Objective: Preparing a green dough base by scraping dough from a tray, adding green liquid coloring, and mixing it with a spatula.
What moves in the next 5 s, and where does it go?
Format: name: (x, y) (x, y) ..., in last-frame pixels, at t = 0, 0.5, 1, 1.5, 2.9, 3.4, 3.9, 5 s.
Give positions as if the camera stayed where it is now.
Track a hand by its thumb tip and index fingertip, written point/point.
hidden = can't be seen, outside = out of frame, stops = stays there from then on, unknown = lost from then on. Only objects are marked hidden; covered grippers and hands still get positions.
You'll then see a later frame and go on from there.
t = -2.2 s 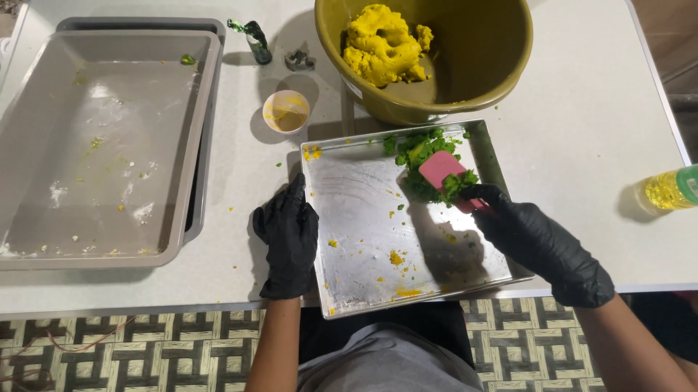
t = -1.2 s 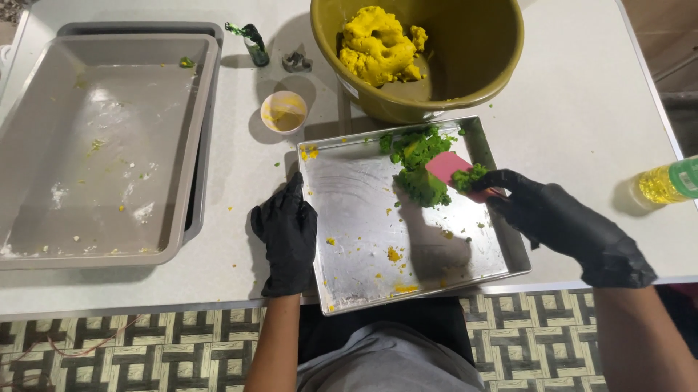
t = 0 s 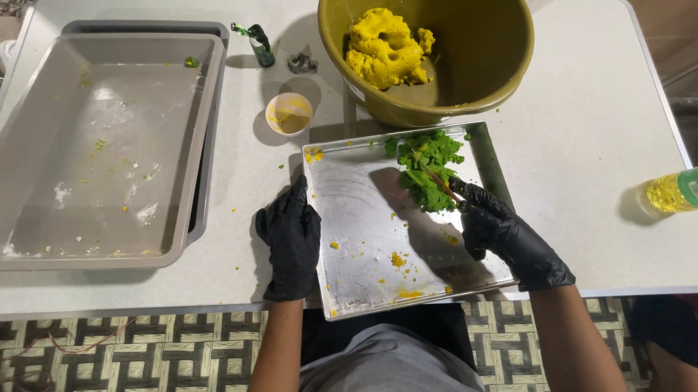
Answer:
pink spatula: (445, 189) (445, 182) (452, 180) (445, 180) (485, 213) stops
plastic oil bottle with green label: (687, 189) (687, 189) (687, 189) (687, 189) (687, 189) hidden hidden (402, 219)
left hand: (312, 208)/(304, 182) (311, 207)/(304, 184) (309, 207)/(303, 184) (309, 208)/(304, 184) (307, 206)/(299, 184) (294, 202)/(284, 176) (391, 212)/(382, 160) (400, 257)/(405, 186)
right hand: (464, 217)/(457, 187) (464, 214)/(453, 195) (467, 207)/(456, 178) (466, 213)/(451, 177) (534, 226)/(543, 197) unknown

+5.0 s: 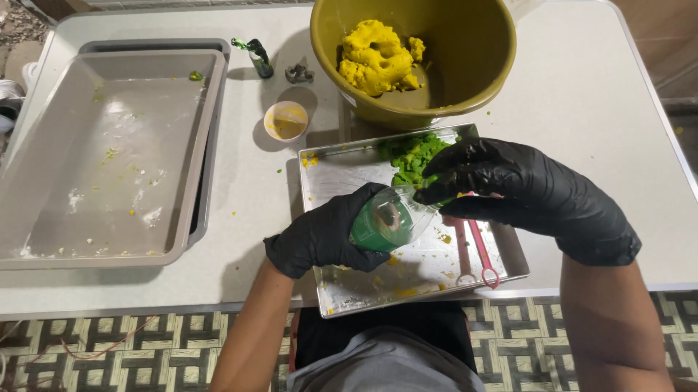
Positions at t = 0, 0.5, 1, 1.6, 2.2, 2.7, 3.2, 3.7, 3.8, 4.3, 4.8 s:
plastic oil bottle with green label: (386, 220) (373, 194) (372, 170) (375, 169) (377, 169) (378, 171) (379, 172) (380, 174) (380, 174) (380, 170) (387, 159)
green bottle cap: (430, 182) (544, 144) (522, 154) stops
left hand: (386, 257)/(391, 189) (373, 226)/(367, 171) (354, 199)/(366, 153) (364, 186)/(376, 145) (374, 183)/(378, 141) (361, 179)/(388, 139) (357, 174)/(384, 143) (358, 171)/(384, 144) (359, 170)/(383, 144) (364, 160)/(380, 146) (374, 165)/(385, 135)
right hand: (446, 210)/(423, 188) (533, 155)/(548, 143) (518, 158)/(535, 144) stops

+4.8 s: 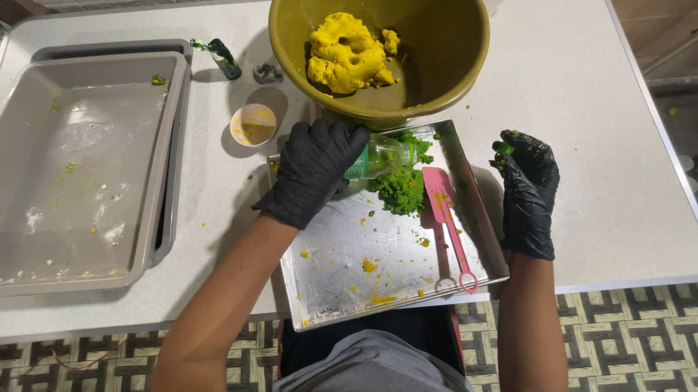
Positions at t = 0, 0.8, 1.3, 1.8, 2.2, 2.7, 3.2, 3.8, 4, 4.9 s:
plastic oil bottle with green label: (361, 159) (360, 158) (358, 157) (367, 166) (374, 182) (374, 185) (363, 175) (515, 148) (570, 153) (552, 146)
green bottle cap: (503, 148) (503, 146) (503, 147) (508, 152) (468, 170) (430, 178) (415, 172) (611, 128) (621, 114) (613, 112)
left hand: (351, 165)/(360, 132) (355, 168)/(352, 135) (349, 168)/(354, 130) (364, 196)/(364, 137) (369, 218)/(373, 151) (371, 206)/(369, 151) (371, 189)/(351, 154) (362, 189)/(297, 122) (271, 165)/(219, 127) (286, 181)/(262, 159)
right hand: (498, 153)/(513, 136) (498, 153)/(513, 135) (498, 153)/(512, 135) (501, 156)/(517, 135) (471, 178)/(488, 147) (429, 184)/(434, 168) (412, 177)/(408, 167) (567, 131)/(589, 109) (585, 120)/(612, 107) (456, 251)/(465, 218)

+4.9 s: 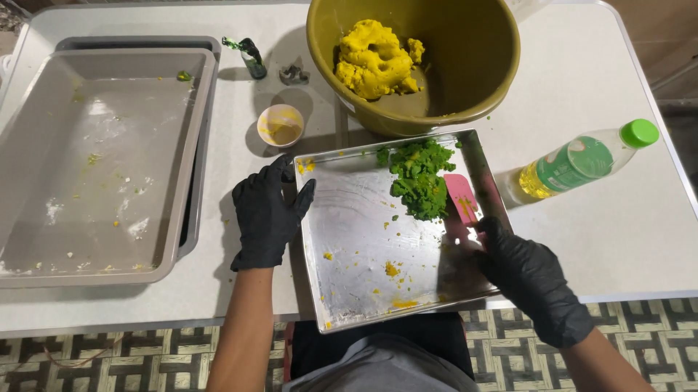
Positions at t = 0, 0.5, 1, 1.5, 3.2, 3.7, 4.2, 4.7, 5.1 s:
pink spatula: (471, 218) (470, 243) (443, 191) (458, 188) (443, 205) (462, 231) (442, 184) (439, 192) (446, 212)
green dough: (421, 177) (422, 178) (419, 167) (417, 165) (416, 173) (416, 176) (413, 166) stops
left hand: (313, 185)/(290, 161) (306, 190)/(293, 160) (309, 187)/(299, 171) (308, 185)/(298, 165) (296, 186)/(291, 155) stops
right hand: (477, 259)/(486, 227) (503, 272)/(484, 249) (451, 234)/(436, 208) (481, 225)/(471, 192) (485, 210)/(445, 204) (490, 242)/(468, 229) (461, 203)/(454, 191) (451, 191)/(441, 176) (454, 201)/(452, 204)

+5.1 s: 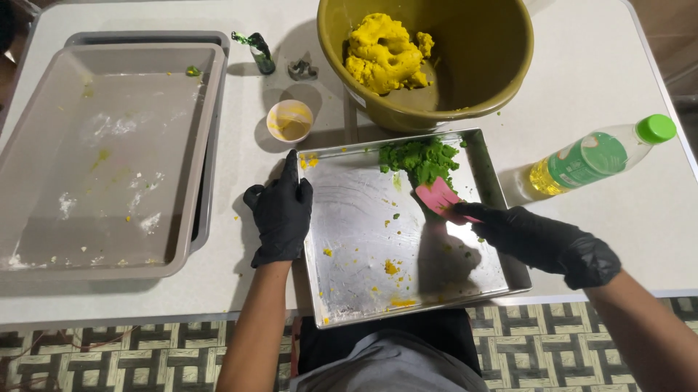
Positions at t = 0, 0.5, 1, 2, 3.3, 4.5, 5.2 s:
pink spatula: (455, 210) (484, 229) (460, 178) (446, 208) (434, 235) (464, 182) (496, 202)
green dough: (423, 164) (430, 175) (419, 166) (431, 167) (435, 180) (431, 181) (428, 179)
left hand: (301, 181)/(292, 153) (305, 187)/(298, 154) (306, 185)/(297, 157) (306, 183)/(299, 166) (305, 187)/(298, 155) stops
right hand: (463, 200)/(460, 203) (506, 227)/(482, 226) (483, 211)/(476, 202) (460, 213)/(455, 220) (464, 258)/(433, 232) (475, 215)/(464, 179) (508, 230)/(487, 184)

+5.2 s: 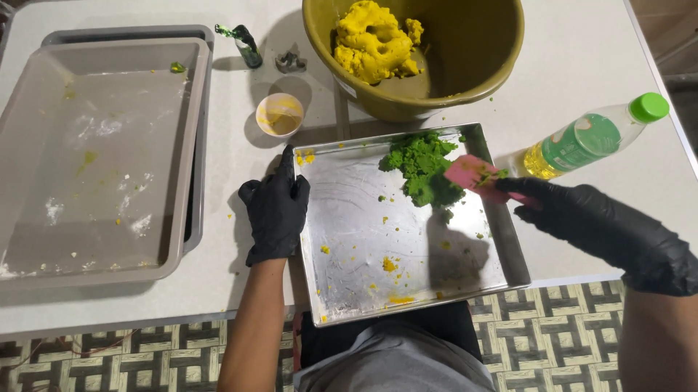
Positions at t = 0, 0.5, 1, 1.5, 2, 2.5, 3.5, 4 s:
pink spatula: (493, 186) (463, 158) (455, 173) (416, 189) (465, 201) (436, 199) (462, 183) (450, 191)
green dough: (423, 167) (423, 165) (416, 179) (421, 175) (421, 173) (421, 171) (424, 172) (415, 183)
right hand: (505, 214)/(483, 169) (480, 167)/(453, 161) (487, 207)/(467, 188) (479, 193)/(457, 160) (488, 247)/(471, 249) (457, 217)/(437, 207) (476, 199)/(457, 191) (462, 237)/(455, 202)

